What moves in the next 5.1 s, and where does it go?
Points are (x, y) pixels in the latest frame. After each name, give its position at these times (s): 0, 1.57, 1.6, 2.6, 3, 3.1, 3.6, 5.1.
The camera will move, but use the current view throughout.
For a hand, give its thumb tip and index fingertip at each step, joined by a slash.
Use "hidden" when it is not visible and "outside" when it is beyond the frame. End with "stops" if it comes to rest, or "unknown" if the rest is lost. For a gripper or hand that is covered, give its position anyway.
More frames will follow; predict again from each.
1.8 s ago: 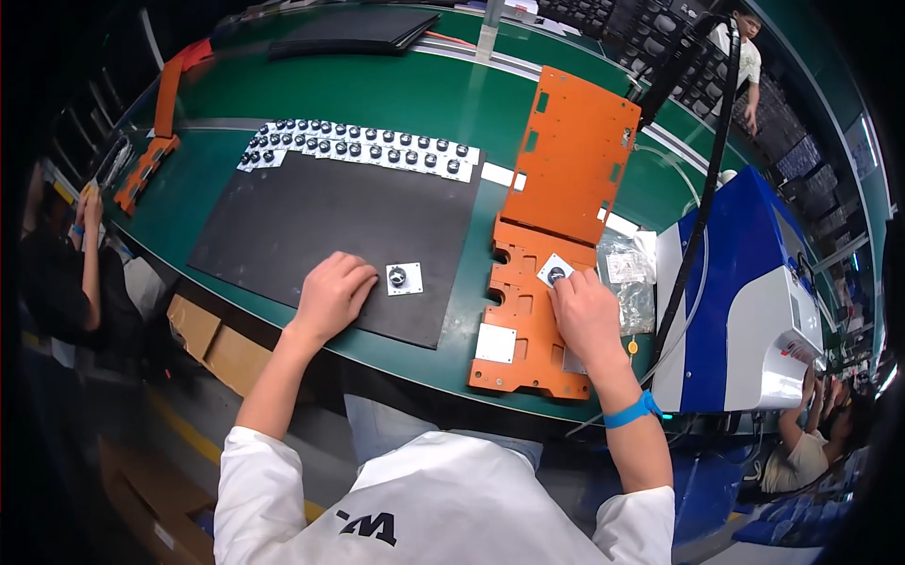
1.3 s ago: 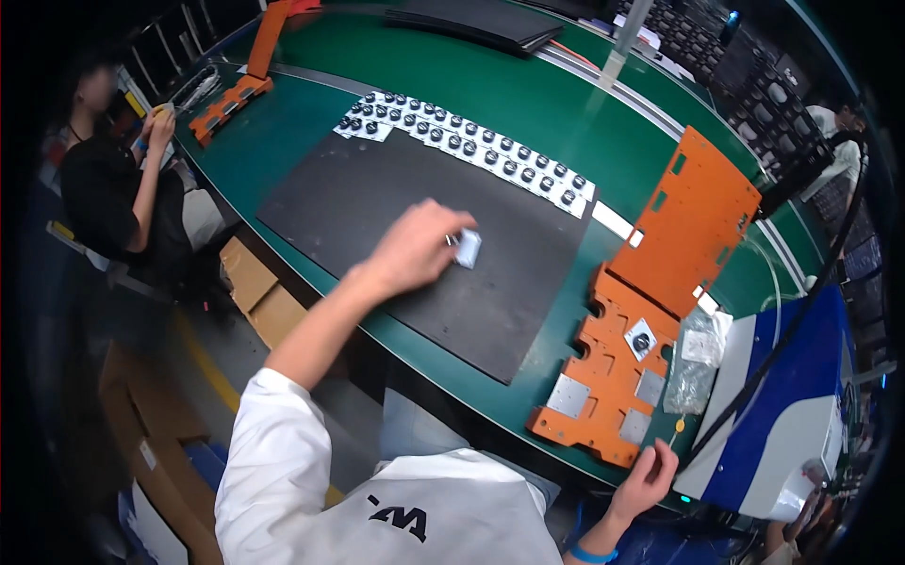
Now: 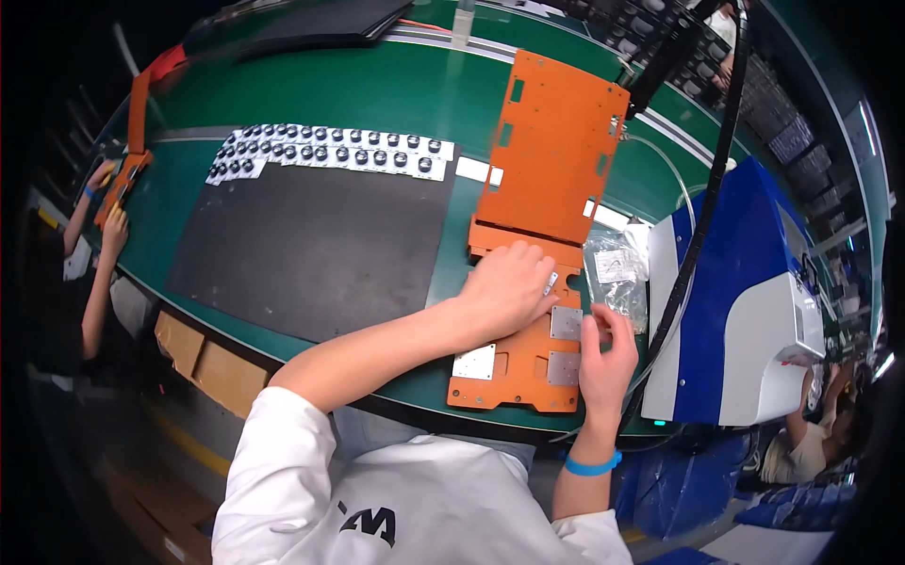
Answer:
white square board with black lens: (547, 285) hidden hidden (261, 167) stops
white square board with black lens: (474, 362) (474, 362) (474, 362) (382, 291) (380, 300) (380, 294) (276, 172) hidden
white square board with black lens: (566, 323) (566, 323) (566, 323) (566, 323) (566, 323) (566, 323) (566, 323) (289, 182)
left hand: (547, 291)/(537, 274) (282, 168)/(285, 159) (300, 182)/(299, 175) (366, 300)/(365, 293) (388, 315)/(386, 283) (381, 301)/(385, 272) (264, 176)/(279, 155) (282, 186)/(293, 164)
right hand: (587, 323)/(592, 311) (604, 391)/(603, 383) (604, 389)/(603, 382) (554, 355)/(561, 356) (599, 390)/(599, 386) stops

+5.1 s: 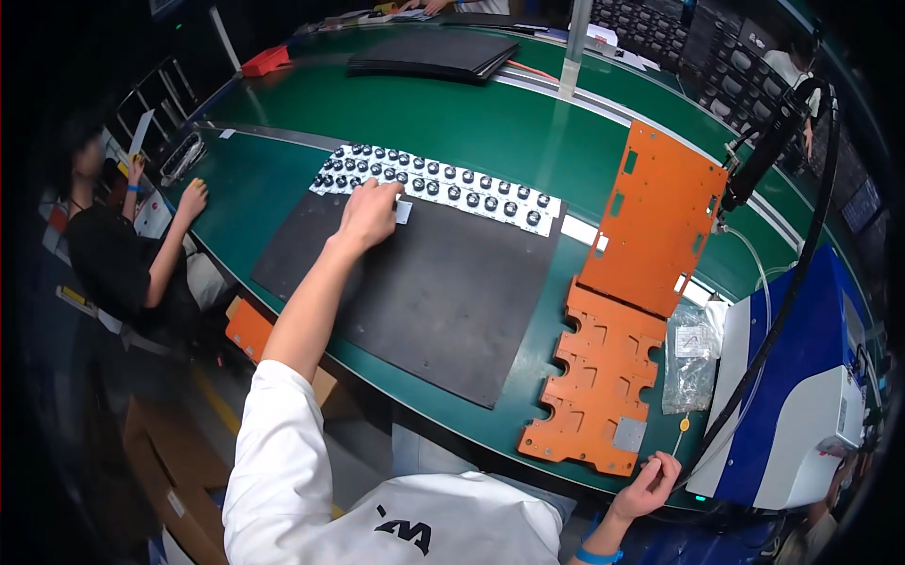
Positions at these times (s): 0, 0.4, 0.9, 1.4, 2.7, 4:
orange hinged fixture: (622, 304) (622, 304) (622, 304) (622, 304) (622, 304) (594, 325)
white square board with black lens: (629, 435) (629, 435) (626, 432) (609, 407) (413, 206) (411, 201)
left hand: (387, 210)/(400, 191) (385, 200)/(402, 184) (524, 408)/(525, 403) (520, 401)/(522, 399) (403, 206)/(420, 186) (475, 483)/(486, 435)
right hand: (656, 464)/(657, 455) (655, 467)/(657, 459) (639, 442)/(641, 443) (595, 420)/(603, 427) (649, 473)/(641, 467) (606, 487)/(602, 448)

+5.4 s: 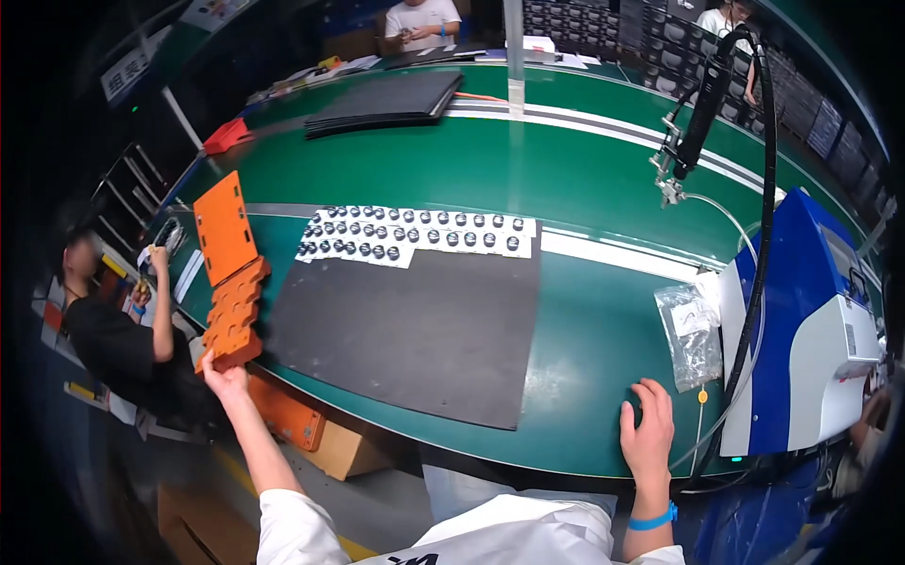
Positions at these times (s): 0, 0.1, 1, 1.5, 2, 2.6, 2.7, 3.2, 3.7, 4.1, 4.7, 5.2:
orange hinged fixture: (235, 275) (235, 271) (250, 240) stops
orange hinged fixture: (286, 414) (286, 414) (286, 414) (277, 426) (297, 441) (319, 472) (313, 497) (538, 411) (596, 391) (617, 380) stops
left hand: (208, 350)/(211, 337) (205, 344)/(208, 333) (205, 340)/(211, 342) (247, 394)/(245, 402) (264, 452)/(275, 455) (289, 502)/(294, 493) (279, 533)/(279, 519) (465, 466)/(464, 435) (578, 456)/(571, 430) (592, 462)/(610, 464) (583, 503)/(613, 487) (602, 321)/(597, 288)
right hand: (630, 411)/(637, 393) (626, 417)/(634, 398) (639, 431)/(645, 415) (616, 428)/(630, 398) (626, 431)/(631, 414) (633, 430)/(641, 406) (635, 432)/(643, 408) (631, 476)/(680, 435) (608, 485)/(669, 445) (651, 466)/(662, 455) (658, 468)/(669, 452) (679, 136)/(704, 125)

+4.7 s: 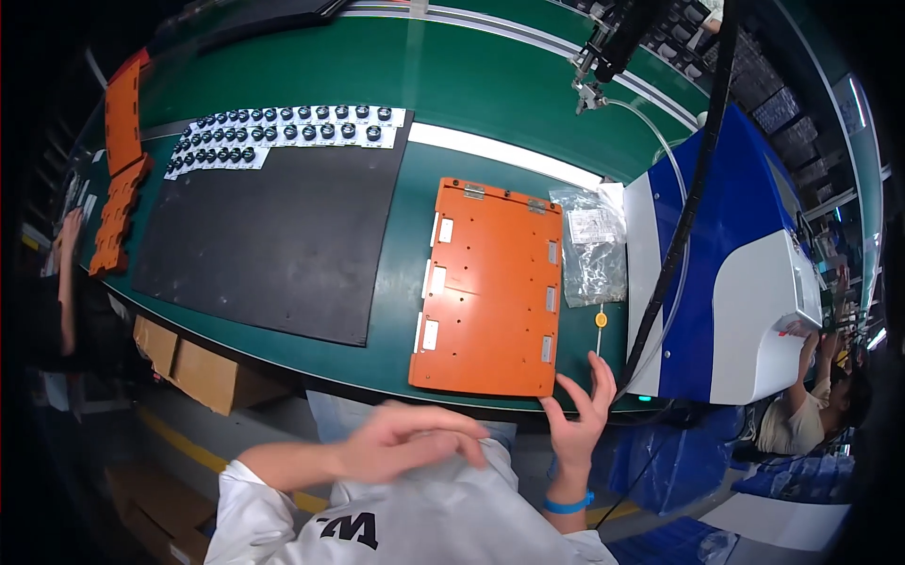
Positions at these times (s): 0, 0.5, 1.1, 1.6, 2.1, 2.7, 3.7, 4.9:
black electric screwdriver: (622, 42) (607, 13) (658, 84) (738, 210) (693, 173) (687, 170) (686, 186) hidden
left hand: (444, 439)/(482, 420) (475, 220)/(473, 184) (475, 218)/(473, 184) (469, 208)/(469, 182) stops
right hand: (550, 397)/(561, 379) (584, 20)/(624, 22) (645, 18)/(653, 30) (728, 160)/(731, 147) (679, 122)/(684, 109) (672, 127)/(677, 114) (668, 138)/(676, 126) unknown

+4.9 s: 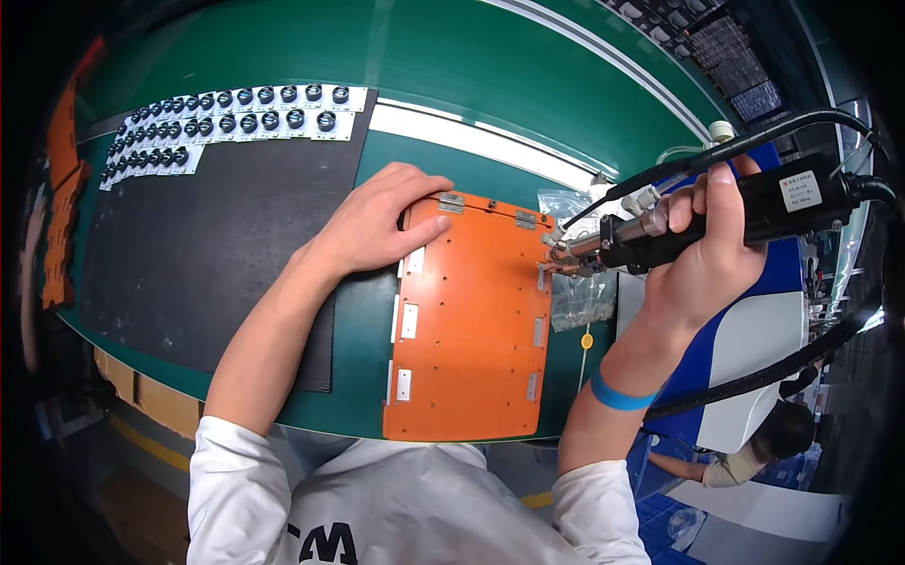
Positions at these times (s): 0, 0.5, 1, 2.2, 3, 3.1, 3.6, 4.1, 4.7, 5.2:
black electric screwdriver: hidden (713, 213) (714, 213) (711, 211) (783, 245) (759, 230) (778, 240) (720, 234) (710, 235) (735, 309)

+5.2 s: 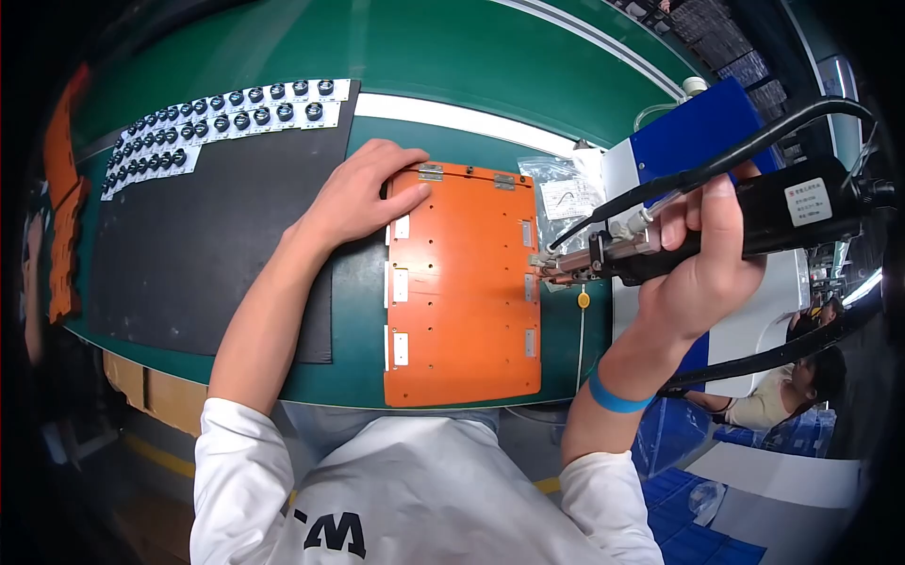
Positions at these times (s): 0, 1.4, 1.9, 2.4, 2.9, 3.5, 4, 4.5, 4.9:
black electric screwdriver: (714, 229) (698, 220) (699, 217) (691, 221) (733, 272) (710, 253) (705, 249) (769, 265) (730, 320)
right hand: (722, 176)/(716, 149) (698, 172)/(697, 139) (697, 168)/(696, 138) (684, 170)/(694, 144) (738, 218)/(730, 191) (708, 205)/(712, 168) (702, 201)/(704, 174) (775, 213)/(766, 206) (734, 275)/(746, 225)

